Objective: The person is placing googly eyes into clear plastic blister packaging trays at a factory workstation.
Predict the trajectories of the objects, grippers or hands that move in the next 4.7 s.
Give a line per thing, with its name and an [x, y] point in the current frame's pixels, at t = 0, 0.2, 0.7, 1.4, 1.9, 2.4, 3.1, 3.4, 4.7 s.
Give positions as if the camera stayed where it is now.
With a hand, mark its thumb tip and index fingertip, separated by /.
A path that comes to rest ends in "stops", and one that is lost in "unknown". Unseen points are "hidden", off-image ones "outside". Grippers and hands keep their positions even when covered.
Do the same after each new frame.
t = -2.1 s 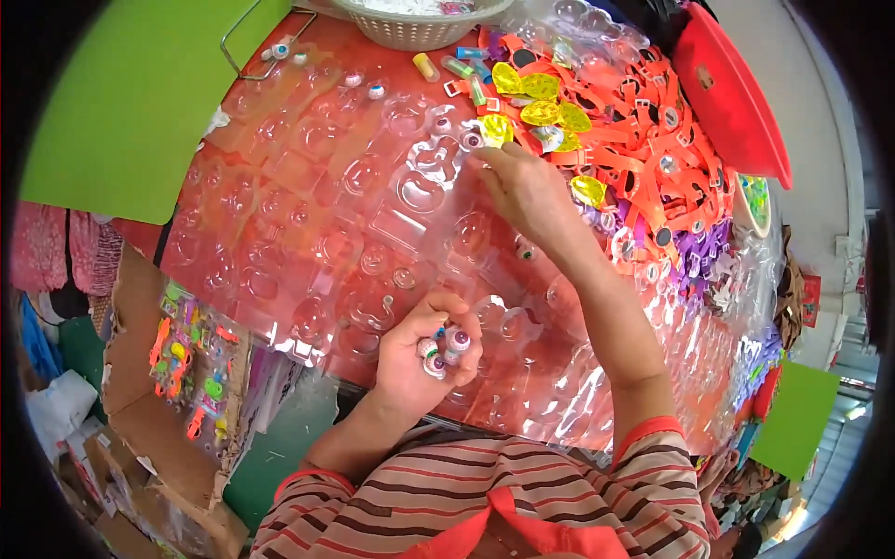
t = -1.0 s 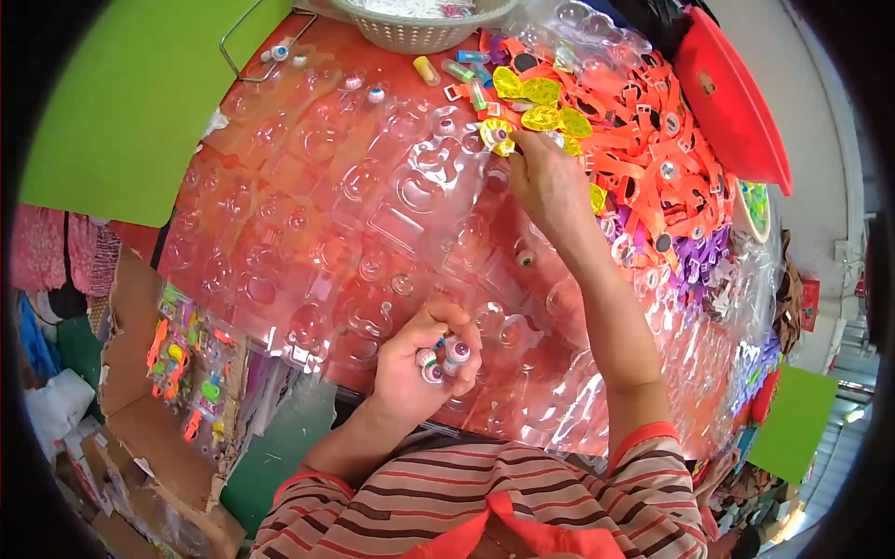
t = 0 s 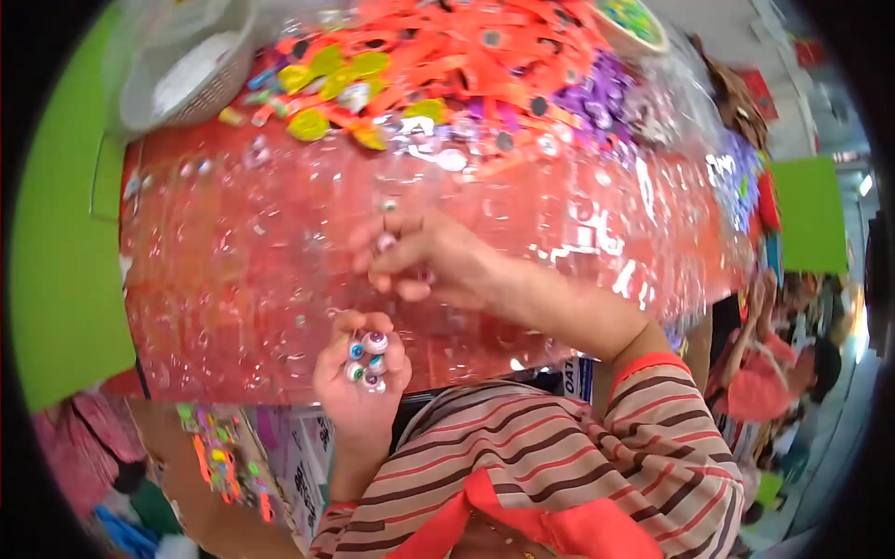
handful of googly eyeballs: [368, 361] [433, 373] [477, 346] [523, 321] [506, 307] [500, 307] [505, 313] [521, 309] [591, 252]
left hand: [343, 338]/[360, 317] [417, 349]/[432, 326] [464, 325]/[481, 302] [519, 300]/[528, 282] [499, 288]/[510, 270] [490, 286]/[503, 268] [494, 291]/[509, 274] [514, 294]/[527, 271] [591, 224]/[599, 221]
right hand: [380, 254]/[361, 242] [508, 232]/[491, 230] [586, 131]/[580, 127] [512, 133]/[501, 132] [493, 134]/[482, 123] [542, 120]/[527, 118] [598, 115]/[581, 113] [648, 161]/[637, 155] [638, 148]/[633, 141]

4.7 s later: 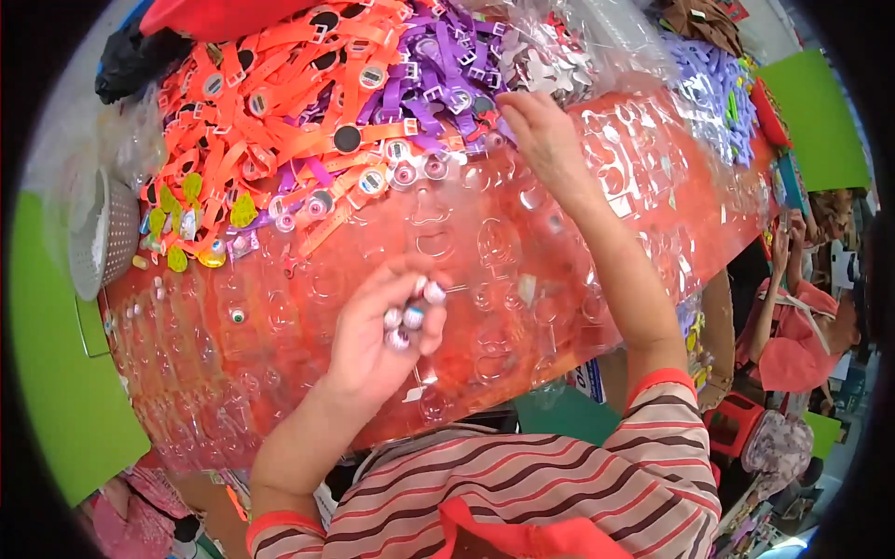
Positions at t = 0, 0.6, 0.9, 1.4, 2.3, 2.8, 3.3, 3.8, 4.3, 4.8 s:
handful of googly eyeballs: [411, 313] [508, 161] [466, 136] [439, 156] [500, 159] [527, 180] [535, 183] [535, 186] [536, 186] hidden
left hand: [404, 275]/[422, 262] [512, 124]/[517, 105] [456, 110]/[450, 89] [435, 133]/[436, 117] [496, 134]/[507, 128] [534, 153]/[541, 150] [547, 161]/[554, 154] stops
right hand: [504, 112]/[501, 103] [522, 140]/[509, 135] [533, 111]/[529, 96] [594, 79]/[582, 72] [632, 96]/[624, 95] [583, 135]/[568, 123] [577, 141]/[564, 122] [578, 141]/[561, 117] [593, 150]/[582, 135] [588, 155]/[590, 153]

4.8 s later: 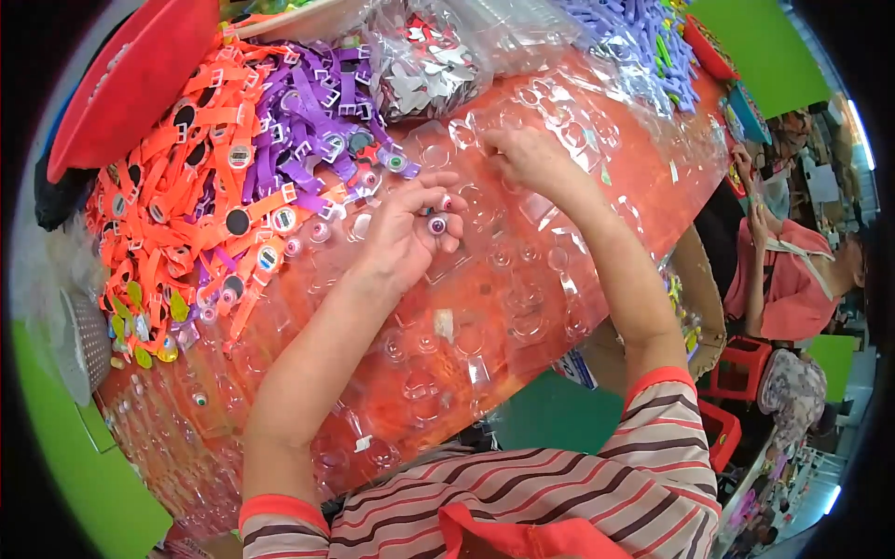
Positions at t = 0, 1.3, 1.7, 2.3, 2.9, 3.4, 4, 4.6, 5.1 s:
blue googly eyeball: [491, 151] [471, 130] stops
right hand: [498, 157]/[501, 153] [494, 117]/[498, 102] [481, 124]/[487, 111] [488, 132]/[487, 119] [503, 119]/[509, 114] [497, 128]/[501, 122] [507, 122]/[509, 113] [510, 125]/[507, 112] [506, 132]/[502, 120]

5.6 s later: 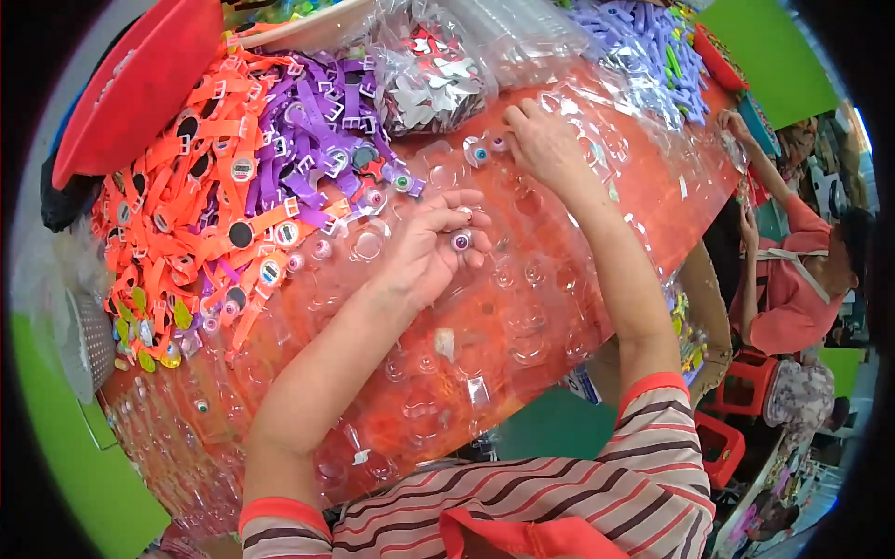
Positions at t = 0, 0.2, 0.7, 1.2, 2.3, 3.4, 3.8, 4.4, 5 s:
handful of googly eyeballs: [460, 235] [461, 221] [461, 224] [457, 201] hidden hidden hidden hidden hidden
handful of googly eyeballs: hidden hidden hidden hidden hidden hidden hidden [347, 357] [458, 404]
left hand: [462, 213]/[475, 196] [459, 200]/[473, 188] [459, 203]/[471, 191] [459, 178]/[468, 160] [339, 257]/[359, 221] [148, 73]/[156, 69] unknown
right hand: [508, 131]/[512, 120] [504, 127]/[514, 120] [508, 129]/[517, 122] [508, 143]/[483, 139] [554, 65]/[552, 54] [594, 103]/[588, 91] [646, 171]/[644, 154] [604, 221]/[603, 206] [609, 206]/[609, 188]

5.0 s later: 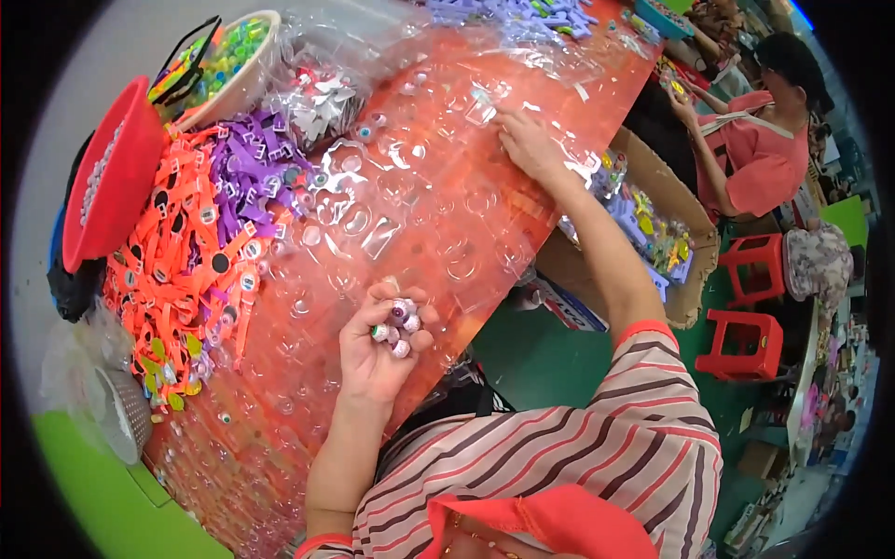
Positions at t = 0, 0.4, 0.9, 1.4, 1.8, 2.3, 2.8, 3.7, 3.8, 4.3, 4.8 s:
handful of googly eyeballs: [397, 327] [407, 362] [418, 378] [422, 314] [389, 298] [358, 300] [365, 377] [377, 384] [376, 384] [374, 385] [377, 392]
purple googly eyeball: hidden hidden hidden hidden hidden [475, 206] [428, 176] [428, 176] [428, 176] [430, 176] [376, 316]
clear plastic blister tray: [459, 254] [454, 243] [477, 183] [470, 195] [470, 195] [470, 195] [470, 195] hidden hidden hidden hidden
left hand: [382, 306]/[387, 293] [397, 341]/[401, 331] [409, 357]/[412, 345] [422, 293]/[416, 285] [401, 289]/[397, 283] [337, 299]/[325, 283] [350, 373]/[338, 360] [364, 377]/[360, 360] [363, 378]/[358, 361] [360, 379]/[355, 362] [370, 385]/[366, 370]
right hand: [501, 135]/[495, 121] [482, 246]/[474, 213] [525, 195]/[498, 172] [456, 264]/[428, 250] [429, 248]/[399, 243] [459, 180]/[453, 169] [477, 134]/[476, 120] [468, 156]/[455, 133] [460, 150]/[447, 135] [435, 155]/[444, 152] [383, 298]/[380, 288]

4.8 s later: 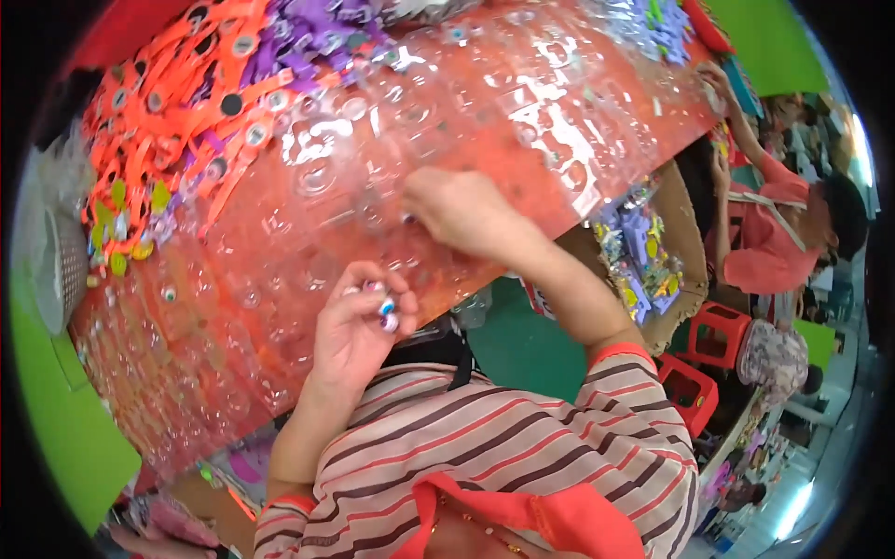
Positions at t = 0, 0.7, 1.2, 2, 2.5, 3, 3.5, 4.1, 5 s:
handful of googly eyeballs: [380, 306] [388, 290] [267, 300] [180, 362] [220, 349] [218, 346] [231, 410] [214, 386] [170, 417]
clear plastic blister tray: hidden [70, 175] [70, 175] [57, 215] [294, 184] [285, 290] [273, 357] [236, 384] [227, 362]
left hand: [374, 295]/[376, 275] [363, 262]/[384, 256] [240, 273]/[248, 266] [152, 336]/[164, 337] [189, 318]/[203, 321] [192, 317]/[202, 317] [206, 384]/[214, 372] [200, 371]/[200, 343] [145, 398]/[145, 389]
right hand: [418, 201]/[417, 190] [430, 197]/[417, 185] [168, 216]/[151, 216] [101, 205]/[102, 200] [431, 248]/[434, 255] [419, 333]/[419, 334] [424, 395]/[429, 375] [365, 416]/[370, 386] [341, 395]/[356, 365]

